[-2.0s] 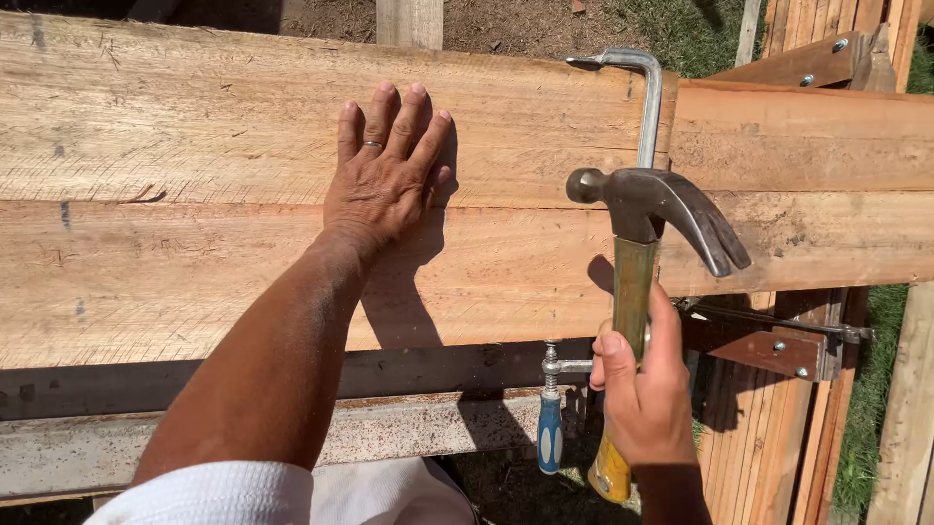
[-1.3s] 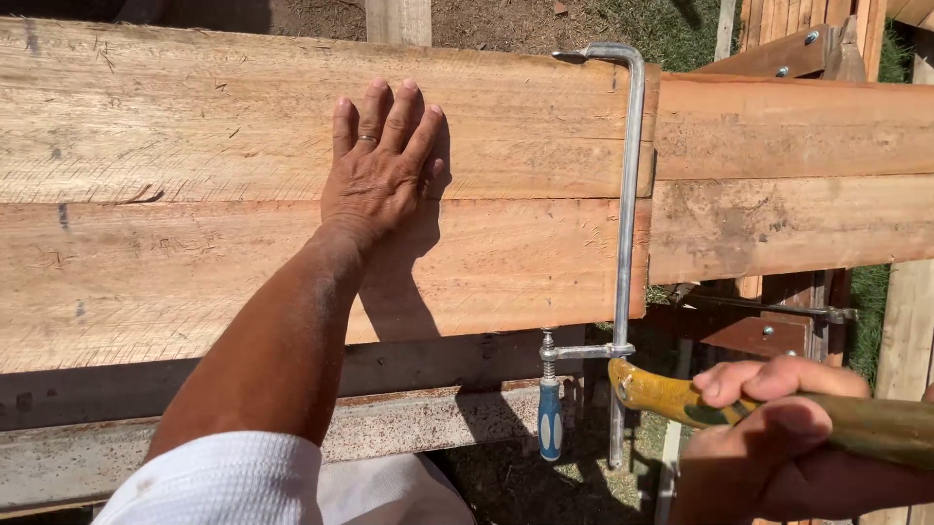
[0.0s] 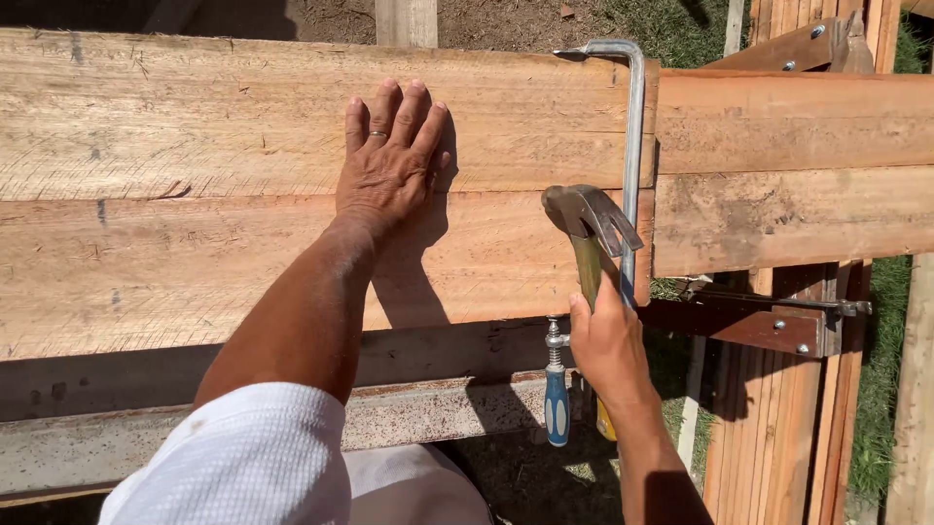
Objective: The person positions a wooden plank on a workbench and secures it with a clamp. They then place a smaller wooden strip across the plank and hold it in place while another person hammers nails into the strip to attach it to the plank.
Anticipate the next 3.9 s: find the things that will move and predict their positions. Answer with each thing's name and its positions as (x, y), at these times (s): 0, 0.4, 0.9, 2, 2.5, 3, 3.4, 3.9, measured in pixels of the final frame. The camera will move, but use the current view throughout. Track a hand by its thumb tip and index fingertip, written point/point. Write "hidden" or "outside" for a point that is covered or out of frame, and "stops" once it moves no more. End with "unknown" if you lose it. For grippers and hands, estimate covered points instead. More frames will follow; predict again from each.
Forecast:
claw hammer with yellow handle: (591, 284) (775, 333) (808, 314) (701, 242) stops
right hand: (574, 296)/(589, 272) (716, 311)/(746, 303) (780, 296)/(806, 274) (745, 262)/(755, 250) (523, 393)/(553, 386) (528, 407)/(537, 398) (524, 387)/(537, 396) (519, 400)/(551, 389)

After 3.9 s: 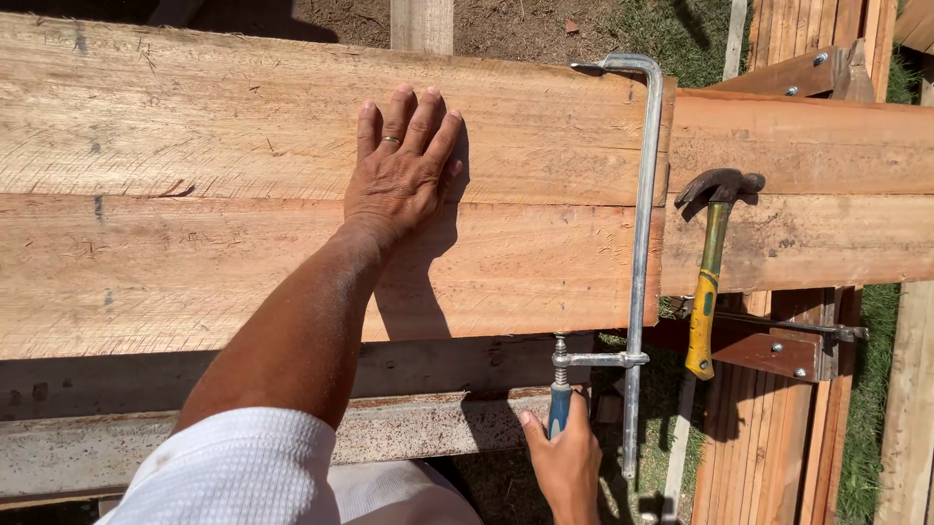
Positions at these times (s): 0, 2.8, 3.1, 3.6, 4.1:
claw hammer with yellow handle: (709, 270) outside outside outside outside
left hand: (456, 163)/(457, 111) outside outside outside outside
right hand: (524, 415)/(556, 406) outside outside outside outside

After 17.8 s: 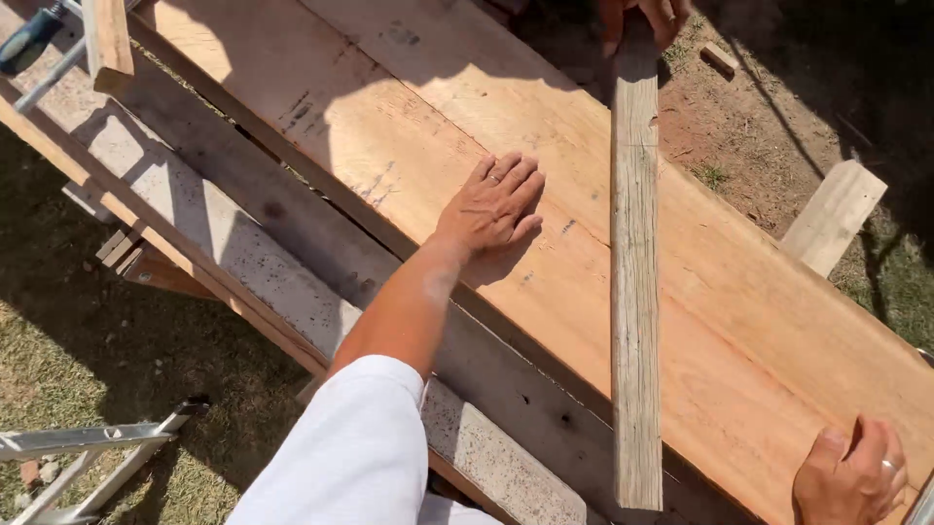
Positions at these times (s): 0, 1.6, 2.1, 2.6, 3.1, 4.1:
weathered grey wooden strip: (636, 270) (636, 270) (679, 305) (721, 341) (763, 376) (737, 414)
left hand: (542, 218)/(543, 173) (754, 405)/(793, 351) (577, 269)/(575, 217) (571, 266)/(569, 221) (568, 281)/(572, 227) (574, 277)/(578, 225)

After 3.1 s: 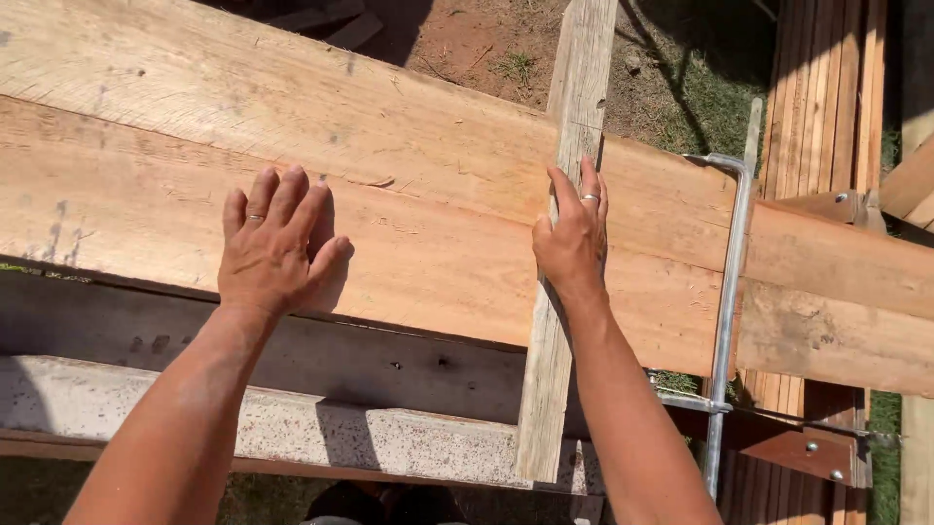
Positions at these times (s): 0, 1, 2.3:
weathered grey wooden strip: (566, 241) (559, 285) hidden
left hand: (345, 243)/(321, 187) (348, 238)/(326, 181) (208, 170)/(181, 108)
right hand: (543, 221)/(552, 171) (524, 361)/(543, 307) (435, 227)/(476, 193)

